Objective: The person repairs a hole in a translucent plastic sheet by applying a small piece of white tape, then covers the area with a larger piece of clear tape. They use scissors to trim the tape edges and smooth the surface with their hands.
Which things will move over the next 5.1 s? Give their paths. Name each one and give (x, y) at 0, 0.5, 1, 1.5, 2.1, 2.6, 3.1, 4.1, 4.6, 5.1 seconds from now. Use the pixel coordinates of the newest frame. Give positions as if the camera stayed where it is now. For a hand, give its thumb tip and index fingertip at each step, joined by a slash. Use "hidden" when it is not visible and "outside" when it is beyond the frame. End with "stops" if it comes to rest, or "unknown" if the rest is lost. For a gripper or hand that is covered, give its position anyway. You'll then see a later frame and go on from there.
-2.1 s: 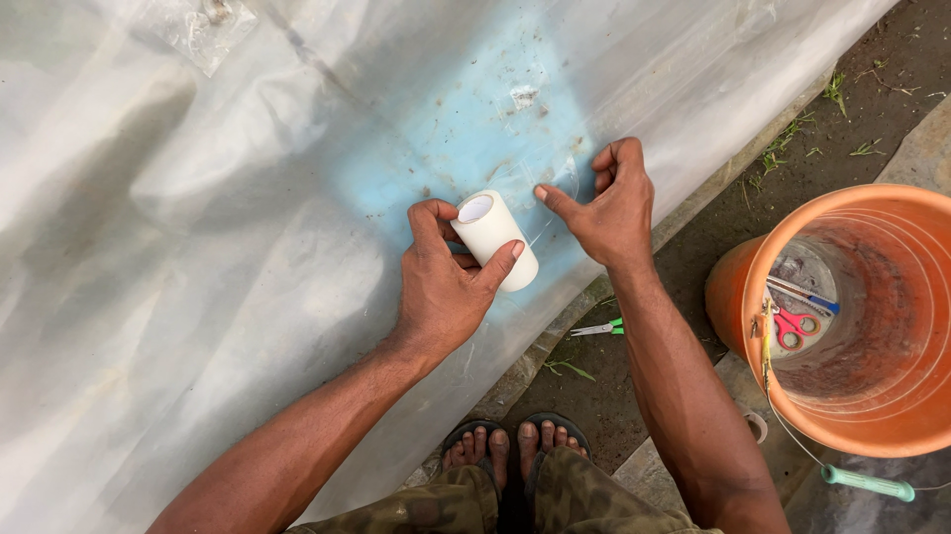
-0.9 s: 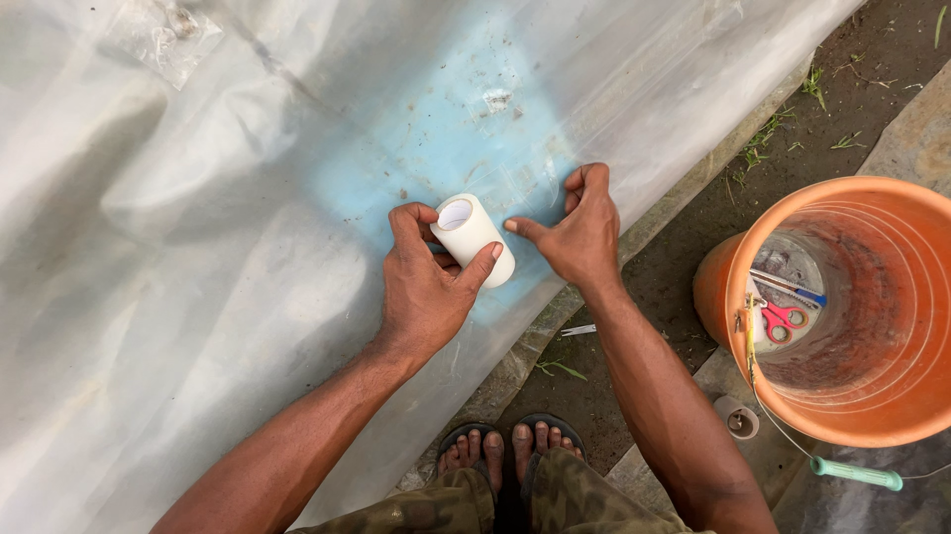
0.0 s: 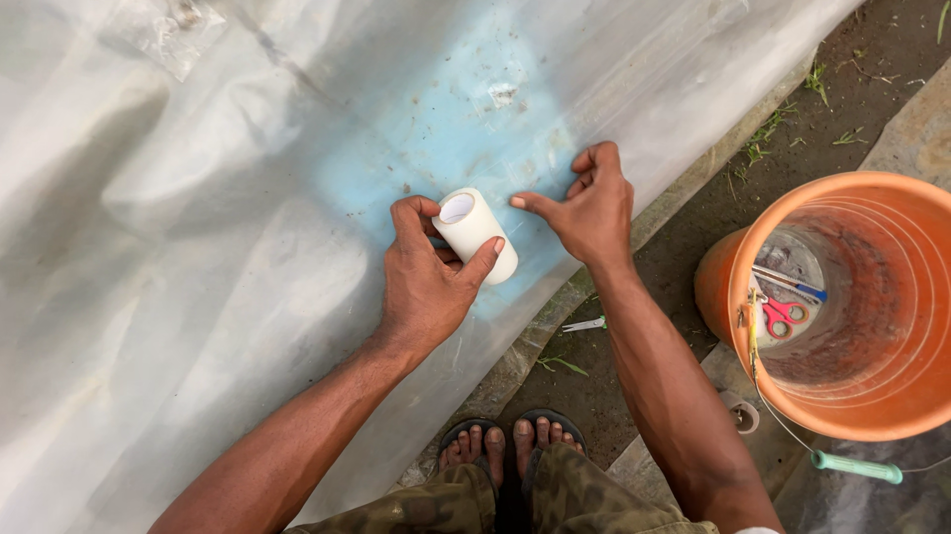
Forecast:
left hand: (494, 244)/(440, 211) (491, 241)/(440, 208) (492, 243)/(439, 208) (490, 245)/(440, 212) (488, 244)/(438, 212) (487, 244)/(437, 211) (491, 245)/(435, 209) (497, 245)/(441, 205) (502, 245)/(465, 209) (497, 241)/(457, 211)
right hand: (523, 199)/(577, 175) (555, 161)/(572, 175) (548, 147)/(574, 172) (561, 183)/(586, 169) (514, 222)/(582, 170) (560, 185)/(586, 168) (519, 175)/(547, 173) (504, 181)/(520, 175) (495, 175)/(524, 175) (503, 163)/(524, 174)

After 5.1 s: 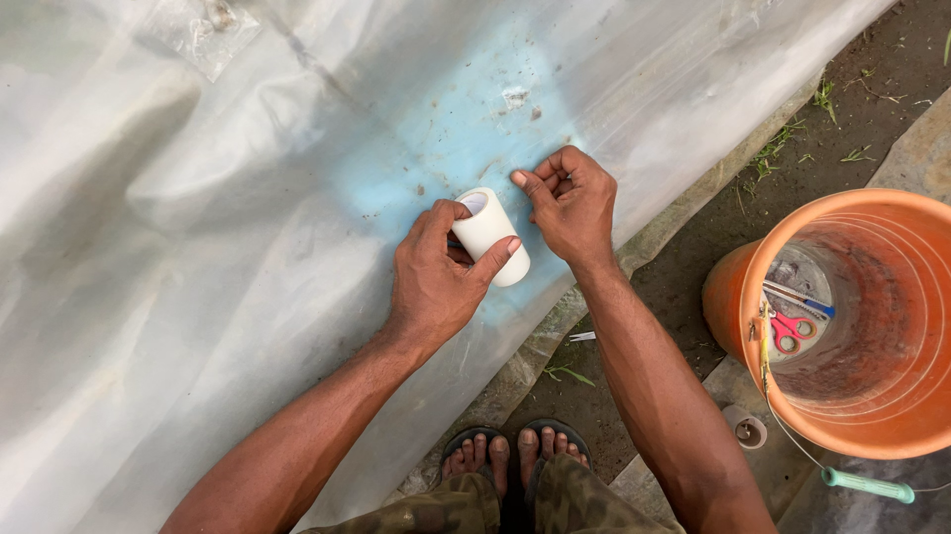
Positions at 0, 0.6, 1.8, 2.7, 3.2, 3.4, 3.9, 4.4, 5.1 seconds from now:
white roll of clear tape: (492, 236) (489, 236) (490, 233) (493, 232) (489, 233) (473, 245) (464, 249) stops
left hand: (510, 243)/(471, 213) (508, 241)/(470, 214) (510, 244)/(476, 213) (505, 246)/(474, 215) (503, 232)/(466, 224) (492, 235)/(448, 238) (462, 269)/(454, 229) (467, 249)/(459, 227) (477, 256)/(443, 247)
right hand: (516, 167)/(536, 179) (519, 147)/(539, 180) (502, 188)/(540, 192) stops

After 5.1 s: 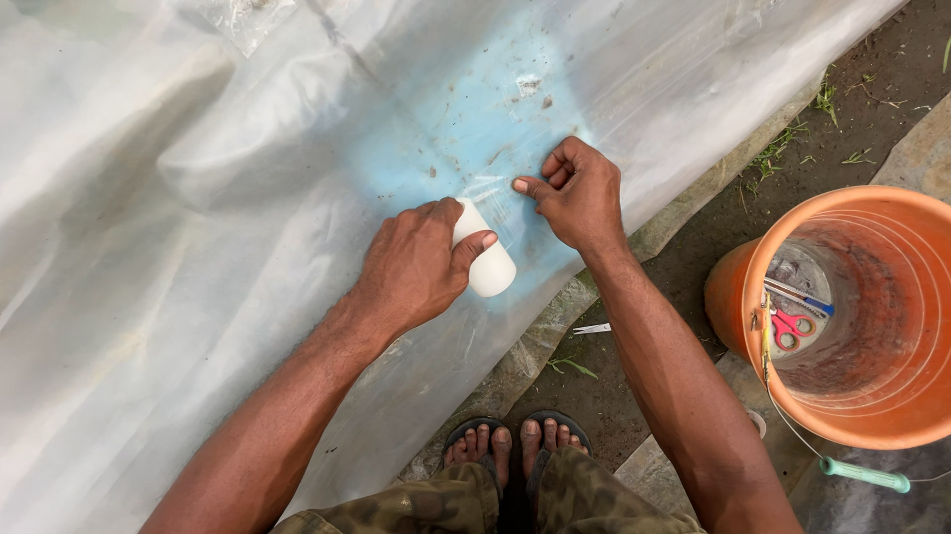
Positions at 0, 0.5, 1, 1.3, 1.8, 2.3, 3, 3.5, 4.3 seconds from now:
right hand: (520, 181)/(547, 182) (522, 188)/(532, 188) (509, 189)/(530, 187) (502, 190)/(534, 191) (500, 188)/(541, 193) (487, 185)/(537, 185) (488, 179)/(532, 177) (510, 186)/(533, 192) (508, 203)/(533, 192)

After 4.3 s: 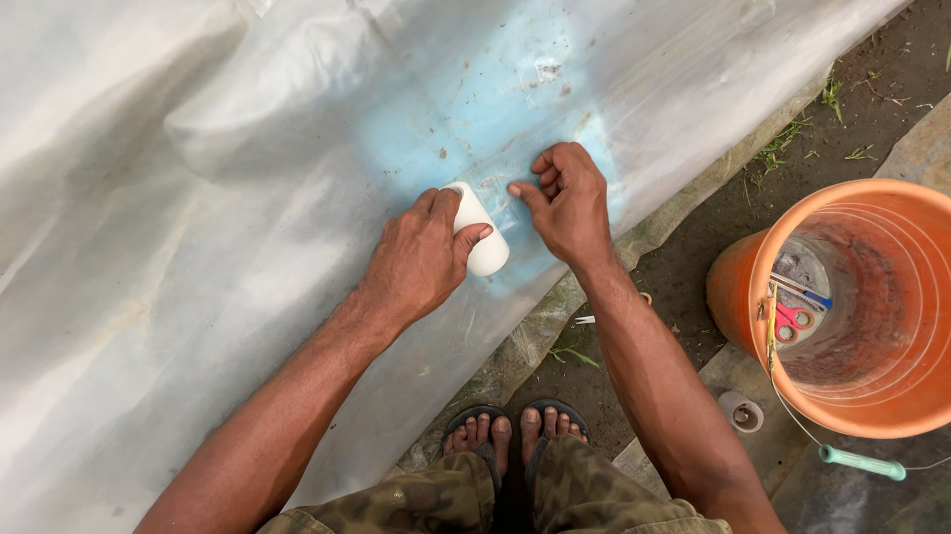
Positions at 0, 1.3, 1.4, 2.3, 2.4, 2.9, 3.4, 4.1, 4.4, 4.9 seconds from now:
white roll of clear tape: (474, 228) (472, 236) (472, 234) (464, 240) (458, 245) (460, 242) (459, 240) (454, 238) (456, 240) (437, 254)
left hand: (485, 235)/(455, 207) (482, 239)/(452, 209) (483, 240)/(452, 208) (474, 252)/(448, 231) (471, 249)/(440, 236) (474, 254)/(451, 229) (472, 252)/(451, 225) (466, 249)/(445, 222) (459, 255)/(442, 239) (453, 258)/(420, 256)
right hand: (511, 187)/(537, 176) (534, 194)/(558, 175) (529, 206)/(561, 178) (492, 194)/(521, 202) (492, 195)/(521, 202) (493, 187)/(514, 197) (473, 192)/(510, 194) (475, 215)/(506, 186) (476, 209)/(511, 185) (476, 209)/(513, 188)

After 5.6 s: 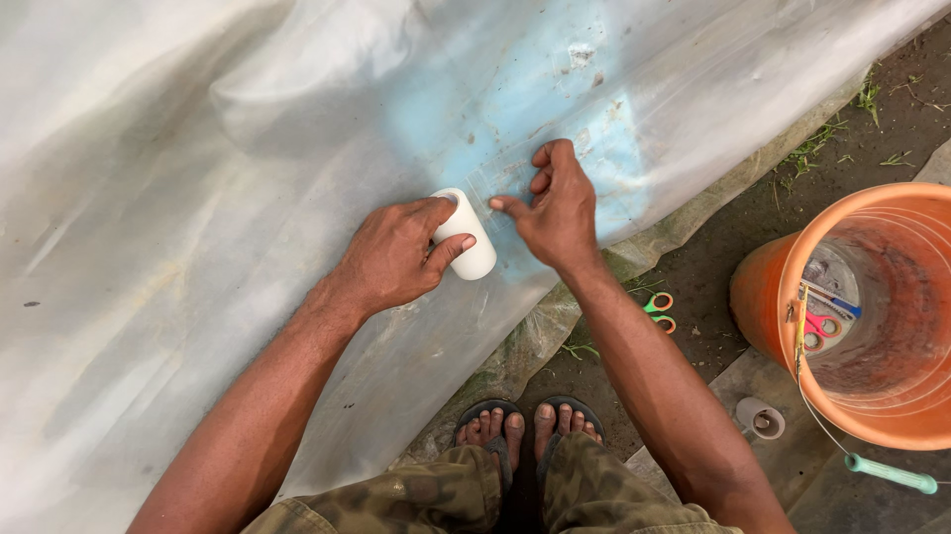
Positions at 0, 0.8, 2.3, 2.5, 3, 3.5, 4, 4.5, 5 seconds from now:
white roll of clear tape: (462, 234) (461, 235) (454, 227) (452, 226) (454, 229) (435, 242) (445, 240) stops
left hand: (472, 246)/(454, 228) (473, 246)/(452, 223) (467, 235)/(448, 207) (466, 237)/(449, 207) (462, 238)/(444, 220) (453, 246)/(423, 234) (463, 248)/(434, 241) (466, 248)/(434, 241) (467, 251)/(434, 229)
right hand: (495, 201)/(538, 166) (492, 202)/(538, 170) (469, 194)/(534, 154) (461, 187)/(529, 146) (457, 177)/(527, 144) (461, 189)/(523, 147) (469, 204)/(528, 159) (459, 191)/(527, 155) (475, 230)/(539, 165)

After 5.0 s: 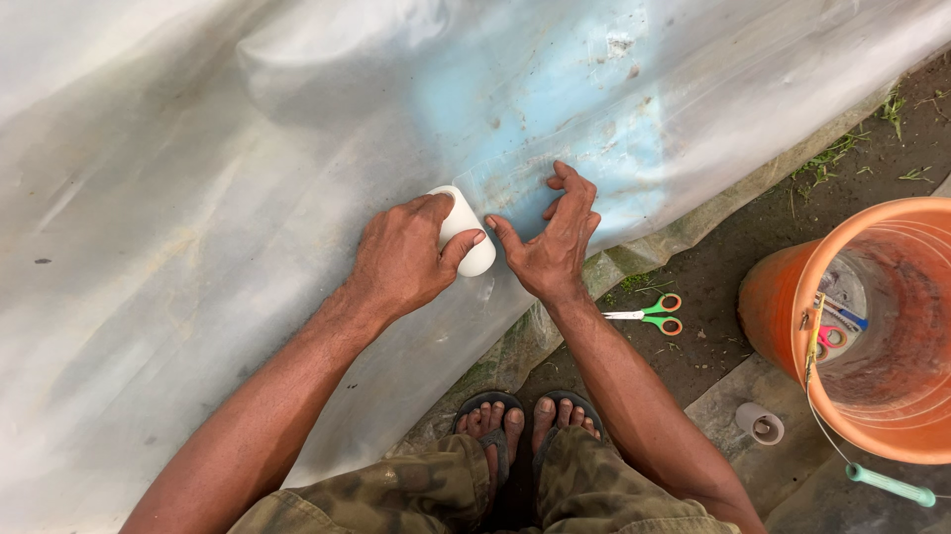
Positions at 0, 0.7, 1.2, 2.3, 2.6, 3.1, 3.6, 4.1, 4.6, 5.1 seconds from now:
white roll of clear tape: (462, 231) (458, 235) (454, 239) (443, 244) (440, 240) (439, 240) (438, 244) (439, 248) (438, 245) (438, 255)
green-handled scissors: (643, 314) (643, 314) (643, 314) (643, 314) (643, 314) (643, 314) (643, 314) (653, 325) (655, 335) (541, 317)
left hand: (480, 244)/(448, 219) (475, 249)/(444, 228) (466, 261)/(444, 233) (457, 259)/(435, 235) (456, 253)/(434, 233) (452, 252)/(435, 234) (447, 252)/(438, 231) (447, 241)/(441, 227) (441, 230)/(433, 226) (441, 246)/(436, 240)
right hand: (488, 224)/(558, 163) (548, 197)/(582, 163) (484, 219)/(526, 178) (482, 209)/(527, 173) (481, 220)/(522, 172) (484, 155)/(528, 167) (622, 253)/(628, 246) (680, 331)/(674, 302) (660, 343)/(651, 316) (541, 336)/(533, 304)

